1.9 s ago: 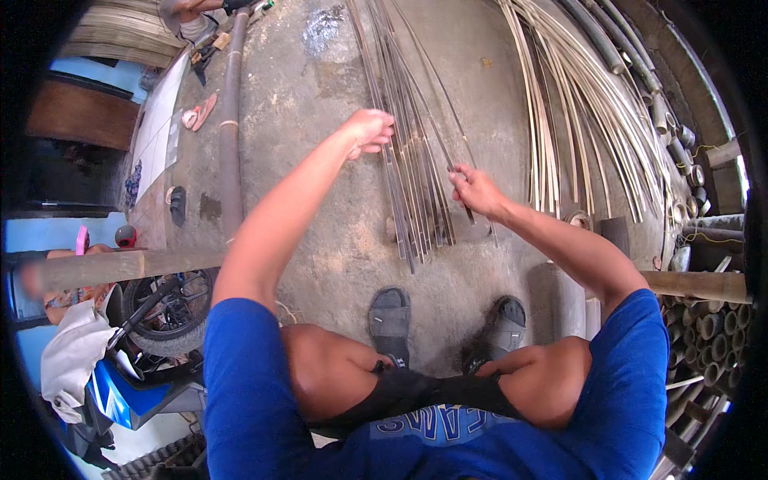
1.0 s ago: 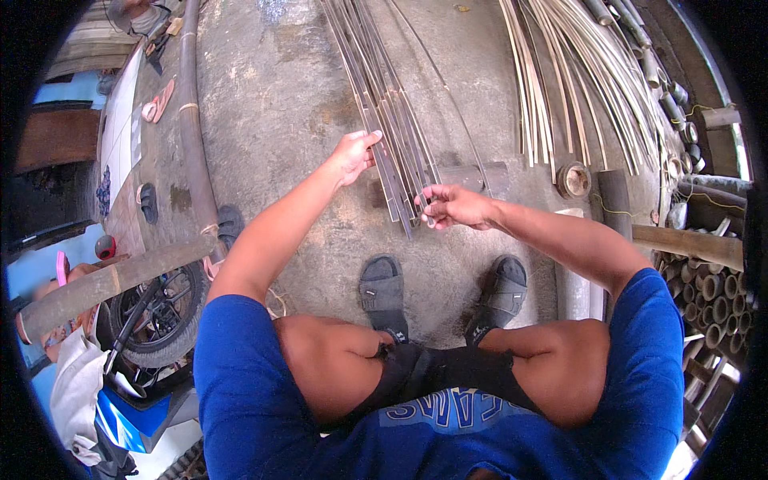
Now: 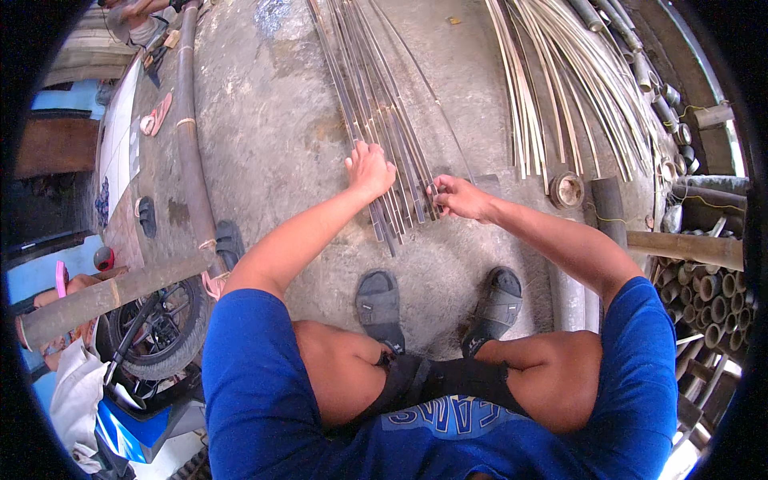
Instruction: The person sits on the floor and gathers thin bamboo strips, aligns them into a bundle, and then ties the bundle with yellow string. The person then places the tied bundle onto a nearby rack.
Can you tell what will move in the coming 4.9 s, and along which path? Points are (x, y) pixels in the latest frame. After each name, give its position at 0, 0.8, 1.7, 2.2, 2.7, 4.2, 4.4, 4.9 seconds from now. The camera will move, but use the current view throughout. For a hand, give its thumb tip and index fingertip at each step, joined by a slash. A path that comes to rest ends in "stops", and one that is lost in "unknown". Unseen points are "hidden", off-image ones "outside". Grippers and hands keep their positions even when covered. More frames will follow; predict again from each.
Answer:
left hand: (390, 166)/(378, 153) (406, 156)/(408, 154) (408, 156)/(408, 160) (411, 156)/(412, 161) (407, 156)/(407, 161) (396, 158)/(395, 162) (401, 159)/(402, 163) (412, 151)/(412, 154)
right hand: (434, 201)/(429, 195) (432, 218)/(423, 212) (433, 191)/(435, 198) (429, 188)/(432, 184) (428, 188)/(434, 182) (441, 167)/(444, 173) (445, 172)/(455, 176) (427, 182)/(431, 184)

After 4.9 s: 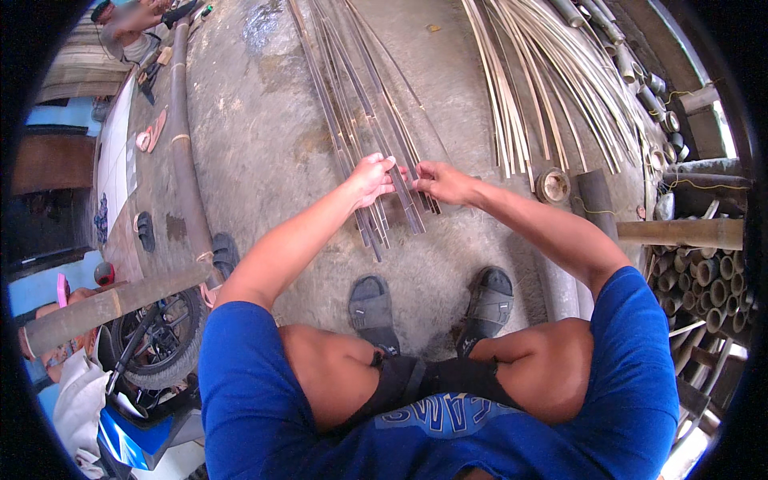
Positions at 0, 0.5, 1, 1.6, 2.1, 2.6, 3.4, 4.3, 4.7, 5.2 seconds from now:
bundle of dark bamboo strips: (362, 118) (363, 109) (368, 111) (347, 100) (358, 112) (359, 113) (308, 122) (298, 104) (336, 94) (344, 115)
left hand: (395, 158)/(396, 161) (389, 163)/(393, 161) (387, 150)/(395, 164) (381, 149)/(382, 157) (380, 153)/(388, 159) (384, 156)/(388, 162) (325, 169)/(327, 165) (319, 154)/(321, 151) (366, 141)/(372, 135) (375, 169)/(377, 164)
right hand: (410, 187)/(415, 188) (409, 204)/(411, 200) (401, 206)/(409, 198) (402, 168)/(405, 139) (406, 193)/(404, 199) (401, 195)/(401, 203) (376, 249)/(393, 233) (341, 156)/(339, 149) (357, 115)/(359, 127) (399, 159)/(399, 142)

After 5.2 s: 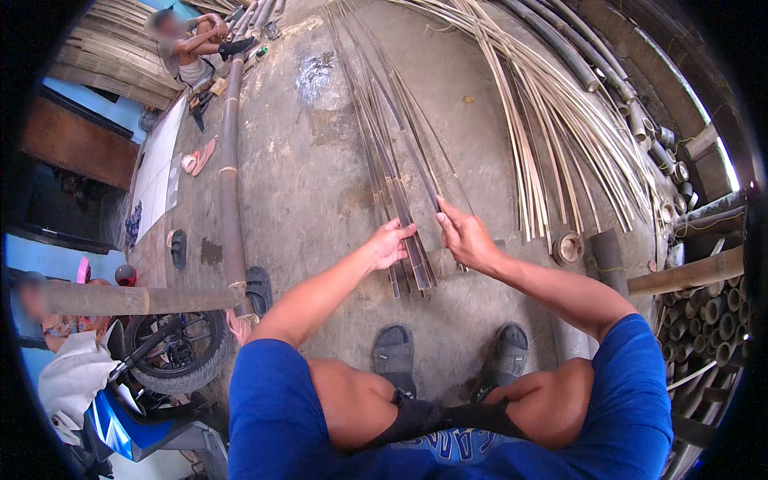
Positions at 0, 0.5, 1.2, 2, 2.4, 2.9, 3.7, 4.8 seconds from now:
bundle of dark bamboo strips: (391, 175) (392, 166) (399, 168) (408, 175) (407, 175) (403, 175) (404, 175) (373, 171)
left hand: (414, 227)/(416, 223) (418, 214)/(420, 210) (423, 221)/(424, 218) (426, 221)/(424, 222) (427, 220)/(427, 222) (428, 222)/(423, 219) (425, 216)/(425, 220) (382, 220)/(385, 221)
right hand: (439, 219)/(438, 204) (447, 218)/(445, 202) (439, 217)/(437, 198) (444, 248)/(442, 249) (444, 247)/(443, 250) (447, 221)/(449, 207) (439, 238)/(438, 247) (465, 235)/(465, 220)

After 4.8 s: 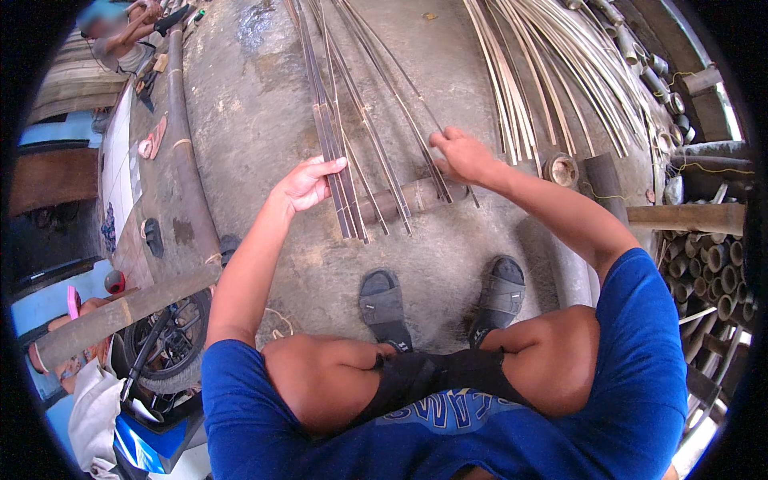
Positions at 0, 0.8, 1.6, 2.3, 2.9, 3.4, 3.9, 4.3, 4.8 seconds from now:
bundle of dark bamboo strips: (322, 108) (317, 112) (342, 109) (358, 103) (384, 96) (406, 83) (393, 83) (402, 79) (410, 79)
thin bamboo strip: (415, 126) (406, 110) (361, 108) outside (502, 13) hidden hidden hidden hidden
thin bamboo strip: hidden hidden hidden hidden hidden hidden outside (554, 5) hidden
left hand: (341, 160)/(345, 161) (337, 163)/(342, 164) (372, 158)/(378, 160) (398, 153)/(401, 155) (417, 146)/(418, 149) (436, 132)/(443, 135) (434, 128)/(442, 129) (439, 135)/(444, 136) (456, 146)/(463, 150)
right hand: (441, 163)/(439, 147) (432, 160)/(441, 159) (377, 180)/(380, 190) (467, 86)/(468, 79) (531, 98)/(525, 100) (496, 111)/(500, 97) (515, 64)/(516, 52) (613, 73)/(611, 75) (651, 78)/(654, 63)

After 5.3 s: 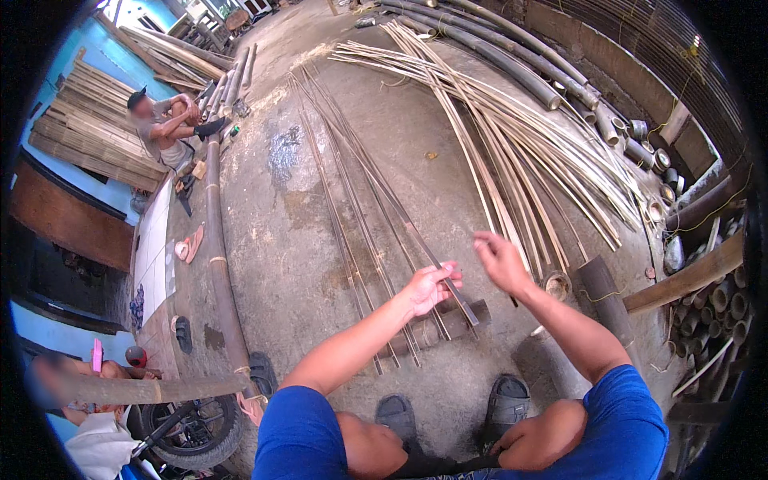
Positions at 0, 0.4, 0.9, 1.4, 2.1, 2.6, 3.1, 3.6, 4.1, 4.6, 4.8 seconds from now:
bundle of dark bamboo strips: (406, 221) (369, 230) (386, 248) (369, 264) (371, 259) (349, 274) (366, 270) (370, 272) stops
thin bamboo strip: hidden (423, 138) (463, 149) hidden hidden hidden hidden hidden hidden hidden hidden
dark bamboo strip: hidden hidden hidden (404, 245) (424, 244) (427, 244) (392, 262) hidden hidden hidden hidden
left hand: (449, 265)/(456, 264) (393, 259)/(395, 261) (412, 289)/(417, 290) (401, 285)/(394, 279) (391, 287)/(374, 278) (358, 288)/(340, 281) (384, 295)/(387, 295) (388, 288)/(395, 293) stops
right hand: (475, 250)/(476, 239) (487, 245)/(486, 237) (504, 227)/(507, 218) (433, 289)/(433, 285) (465, 301)/(467, 303) (459, 288)/(465, 286) (414, 329)/(421, 331) (403, 350)/(417, 351) (417, 340)/(425, 347) (412, 340)/(420, 345) (415, 346)/(421, 351)

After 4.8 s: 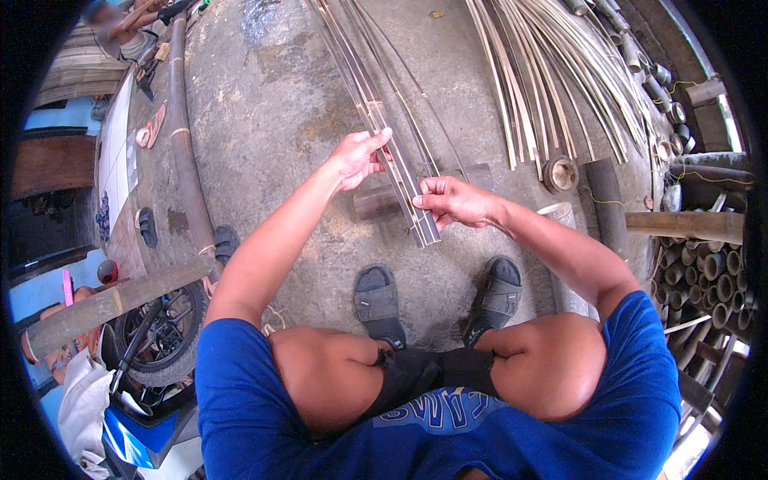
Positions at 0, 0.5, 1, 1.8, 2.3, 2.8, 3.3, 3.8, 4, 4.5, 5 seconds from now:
bundle of dark bamboo strips: (372, 104) (371, 102) (389, 108) (382, 97) (380, 96) (380, 94) (379, 98) (383, 107) (383, 112) stops
thin bamboo strip: hidden hidden hidden (497, 31) (502, 42) (499, 19) (408, 54) (395, 81) (398, 98) (409, 112) (409, 112)
left hand: (387, 131)/(395, 138) (392, 141)/(399, 146) (409, 141)/(413, 148) (412, 142)/(416, 149) (409, 144)/(413, 152) (411, 143)/(415, 149) (411, 139)/(416, 146) (410, 141)/(419, 146) (409, 141)/(414, 145) (402, 137)/(409, 145) (400, 137)/(406, 145)
right hand: (415, 200)/(420, 208) (414, 211)/(420, 218) (488, 133)/(495, 135) (511, 114)/(515, 107) (508, 137)/(513, 134) (514, 109)/(525, 104) (450, 131)/(442, 137) (435, 146)/(427, 153) (428, 167)/(426, 173) (434, 186)/(437, 196) (435, 183)/(437, 191)

